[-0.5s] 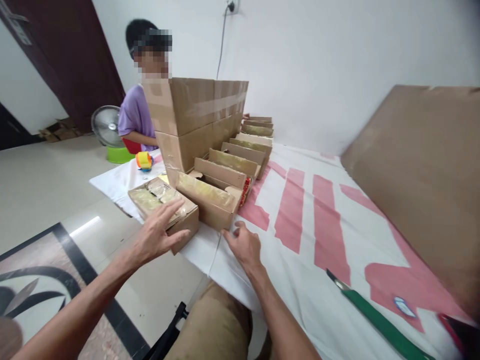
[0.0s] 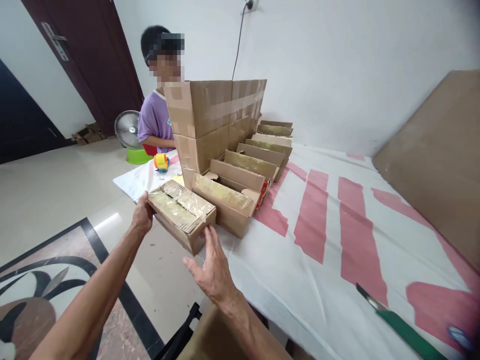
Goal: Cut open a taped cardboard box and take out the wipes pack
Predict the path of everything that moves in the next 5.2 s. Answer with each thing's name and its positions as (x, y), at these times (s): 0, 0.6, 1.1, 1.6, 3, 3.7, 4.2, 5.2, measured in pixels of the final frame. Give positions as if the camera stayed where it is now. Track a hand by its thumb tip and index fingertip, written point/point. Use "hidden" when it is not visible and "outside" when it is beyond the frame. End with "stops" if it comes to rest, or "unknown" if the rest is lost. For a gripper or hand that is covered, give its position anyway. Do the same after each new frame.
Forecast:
taped cardboard box: (181, 215) (286, 290) (319, 296) (332, 302) (314, 298) (331, 303) (330, 305) (328, 307)
green-handled knife: (401, 328) (401, 328) (401, 328) (401, 328) (330, 289) (418, 334) outside outside
left hand: (150, 188)/(158, 192) (223, 275)/(226, 258) (258, 274)/(256, 255) (261, 269)/(255, 249) (273, 270)/(278, 243) stops
right hand: (186, 259)/(203, 227) outside/(332, 309) unknown

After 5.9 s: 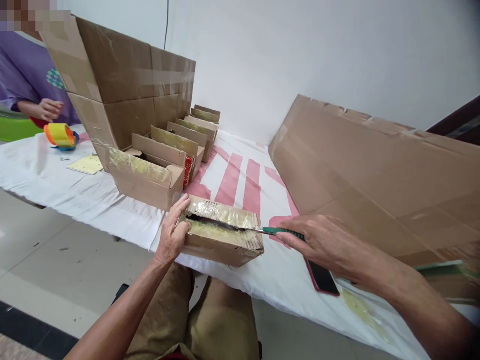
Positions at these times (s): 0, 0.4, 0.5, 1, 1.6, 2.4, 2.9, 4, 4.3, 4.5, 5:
green-handled knife: (277, 232) (304, 229) (291, 241) (268, 246) (269, 252) stops
small blue-white tag: hidden hidden hidden hidden (151, 274) (234, 306) hidden hidden hidden hidden hidden
left hand: (187, 221)/(192, 201) (185, 217)/(184, 200) (185, 218)/(185, 207) (176, 211)/(180, 199) (145, 275)/(151, 272) (235, 308)/(230, 312) (250, 306)/(242, 306) (188, 248)/(192, 236) (189, 232)/(191, 224) (185, 230)/(190, 226) (177, 236)/(172, 200)
right hand: (274, 229)/(276, 235) (304, 230)/(292, 229) (292, 241)/(287, 238) (264, 245)/(264, 241) (269, 241)/(264, 235) (240, 307)/(234, 302) (312, 268)/(304, 269) (277, 242)/(269, 237) (256, 243)/(251, 232) (246, 237)/(244, 229) (261, 240)/(257, 238)

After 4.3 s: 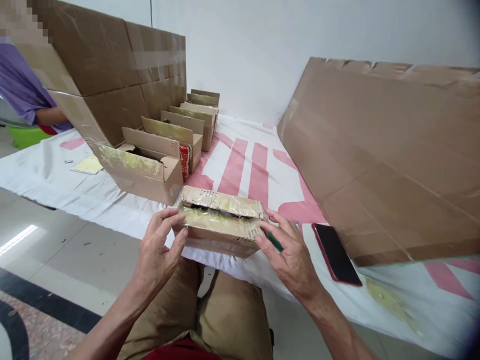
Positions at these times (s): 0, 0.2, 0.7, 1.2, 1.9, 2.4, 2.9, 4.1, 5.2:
taped cardboard box: (220, 221) (221, 221) (214, 225) (219, 231) (223, 227) (214, 234) (214, 234) (223, 219) (233, 219)
wipes pack: hidden hidden hidden (216, 224) (216, 224) (216, 224) (216, 224) (219, 206) (83, 225)
left hand: (183, 227)/(186, 218) (179, 224)/(185, 220) (169, 231)/(159, 194) (188, 245)/(198, 242) (188, 245)/(205, 226) (205, 257)/(222, 251) (283, 353)/(274, 304) (210, 243)/(220, 235) (20, 227)/(39, 213)
right hand: (258, 234)/(254, 223) (246, 229)/(247, 220) (262, 232)/(258, 229) (245, 229)/(233, 238) (233, 199)/(232, 205) (246, 185)/(235, 178) (396, 256)/(345, 169) (224, 215)/(219, 192) (120, 271)/(97, 251)

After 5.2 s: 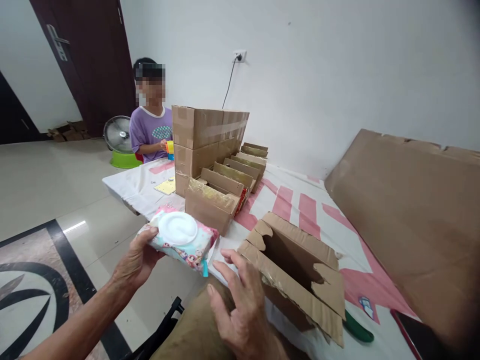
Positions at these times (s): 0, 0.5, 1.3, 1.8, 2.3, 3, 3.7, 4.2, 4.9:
taped cardboard box: (294, 272) (294, 272) (294, 272) (294, 272) (294, 272) (287, 268) (287, 268) (290, 273) (214, 209)
open cardboard box: (212, 202) (212, 202) (212, 202) (227, 192) (234, 183) stops
wipes pack: (182, 237) (198, 224) (203, 223) (216, 213) (224, 201) stops
left hand: (161, 228)/(161, 221) (183, 216)/(171, 207) (200, 234)/(201, 219) (214, 224)/(214, 210) (224, 210)/(224, 196) (253, 267)/(245, 229) (262, 242)/(253, 225) (255, 237)/(254, 229) (202, 231)/(195, 215)
right hand: (217, 283)/(212, 261) (209, 250)/(212, 235) (216, 262)/(213, 248) unknown

